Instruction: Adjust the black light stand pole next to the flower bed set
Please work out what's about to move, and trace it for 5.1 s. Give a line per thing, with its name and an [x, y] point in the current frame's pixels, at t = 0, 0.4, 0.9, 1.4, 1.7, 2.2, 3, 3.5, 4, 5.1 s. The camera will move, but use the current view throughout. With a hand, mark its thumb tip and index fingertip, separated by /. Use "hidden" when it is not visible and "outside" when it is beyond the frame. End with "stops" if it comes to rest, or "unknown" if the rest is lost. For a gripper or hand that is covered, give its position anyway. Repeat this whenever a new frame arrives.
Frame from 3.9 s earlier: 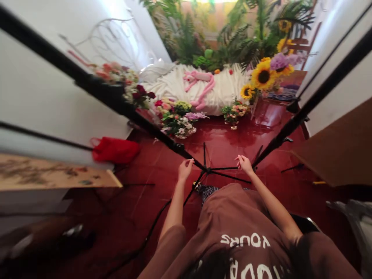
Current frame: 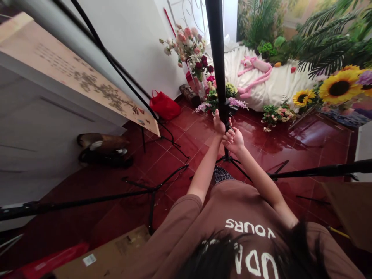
black light stand pole: [221, 93] [221, 90] [221, 92] [249, 116] stops
black light stand pole: [325, 170] [325, 170] [325, 170] [325, 170] [325, 170] [325, 170] outside outside outside outside
right hand: [233, 124]/[235, 136] [229, 131]/[236, 135] [231, 123]/[235, 136] [250, 146]/[249, 154] [284, 164]/[280, 170] [369, 183]/[349, 184] [360, 174]/[358, 175] [349, 184]/[346, 182] [362, 150]/[352, 159] [362, 181]/[358, 173]

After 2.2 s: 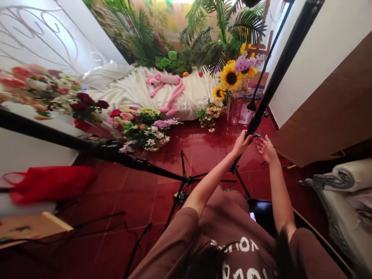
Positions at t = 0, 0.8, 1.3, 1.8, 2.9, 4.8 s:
left hand: [253, 135]/[251, 134] [256, 140]/[250, 135] [256, 140]/[250, 135] [255, 140]/[250, 131] [258, 123]/[255, 131] [258, 123]/[257, 132]
right hand: [264, 135]/[259, 142] [258, 132]/[259, 133] [259, 142]/[258, 141] [244, 118]/[246, 126] [259, 136]/[257, 132] [260, 130]/[253, 136]

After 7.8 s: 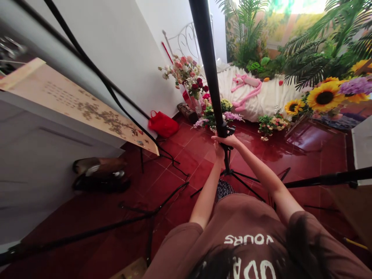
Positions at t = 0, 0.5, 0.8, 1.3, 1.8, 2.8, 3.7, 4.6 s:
black light stand pole: [216, 101] [217, 95] [217, 98] [217, 101] [217, 103] [217, 103] [246, 139] [246, 139]
black light stand pole: [331, 179] [331, 179] [331, 179] [331, 179] [331, 179] [331, 179] [331, 179] outside
left hand: [217, 136]/[223, 138] [211, 120]/[225, 128] [213, 120]/[224, 132] [214, 120]/[224, 133] [214, 120]/[225, 132] [212, 122]/[225, 133] [265, 166]/[265, 168] [363, 176]/[349, 175]

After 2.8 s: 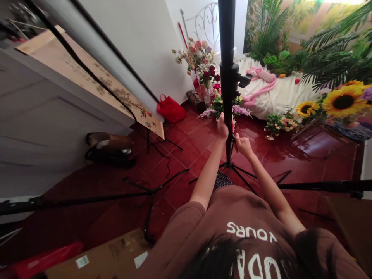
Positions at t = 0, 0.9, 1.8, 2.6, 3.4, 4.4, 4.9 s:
black light stand pole: [228, 89] [240, 128] stops
black light stand pole: [331, 186] [331, 186] outside outside outside outside outside
left hand: [220, 111]/[232, 124] [266, 164]/[267, 166] [371, 188]/[356, 185] outside/[357, 185] outside/[358, 185] outside/[356, 185] [361, 199]/[352, 185]
right hand: [235, 134]/[235, 149] [289, 170]/[284, 176] [355, 197]/[356, 190] [356, 187]/[356, 180] [356, 195]/[353, 187] outside outside

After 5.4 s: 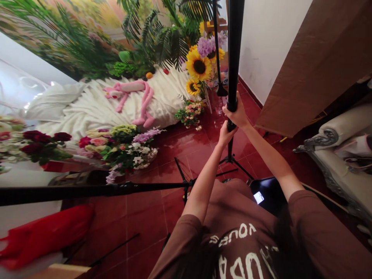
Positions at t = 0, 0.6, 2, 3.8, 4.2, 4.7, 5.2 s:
black light stand pole: [87, 191] [87, 191] [87, 191] [87, 191] outside outside outside
black light stand pole: [232, 85] [234, 84] [231, 81] [229, 129] stops
right hand: [220, 110]/[221, 95] [242, 134]/[243, 119] [240, 125]/[235, 121] [205, 151]/[206, 154] [132, 185]/[133, 193] [117, 187]/[136, 189] [113, 175]/[133, 167]

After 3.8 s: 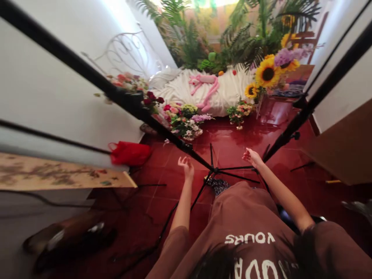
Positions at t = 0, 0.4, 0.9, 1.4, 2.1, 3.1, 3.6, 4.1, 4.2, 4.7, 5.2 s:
black light stand pole: [134, 109] [142, 105] [145, 107] [144, 108] [146, 110] [146, 116] [143, 117] [149, 118] [149, 118] [145, 119] [146, 119]
right hand: [246, 149]/[247, 151] [192, 148]/[191, 154] [185, 144]/[193, 151] [189, 135]/[200, 135] [173, 144]/[173, 134] [150, 138]/[155, 135] [173, 150]/[177, 137] [186, 143]/[190, 142] [187, 142]/[190, 145] [181, 152]/[187, 141] [181, 146]/[189, 141]

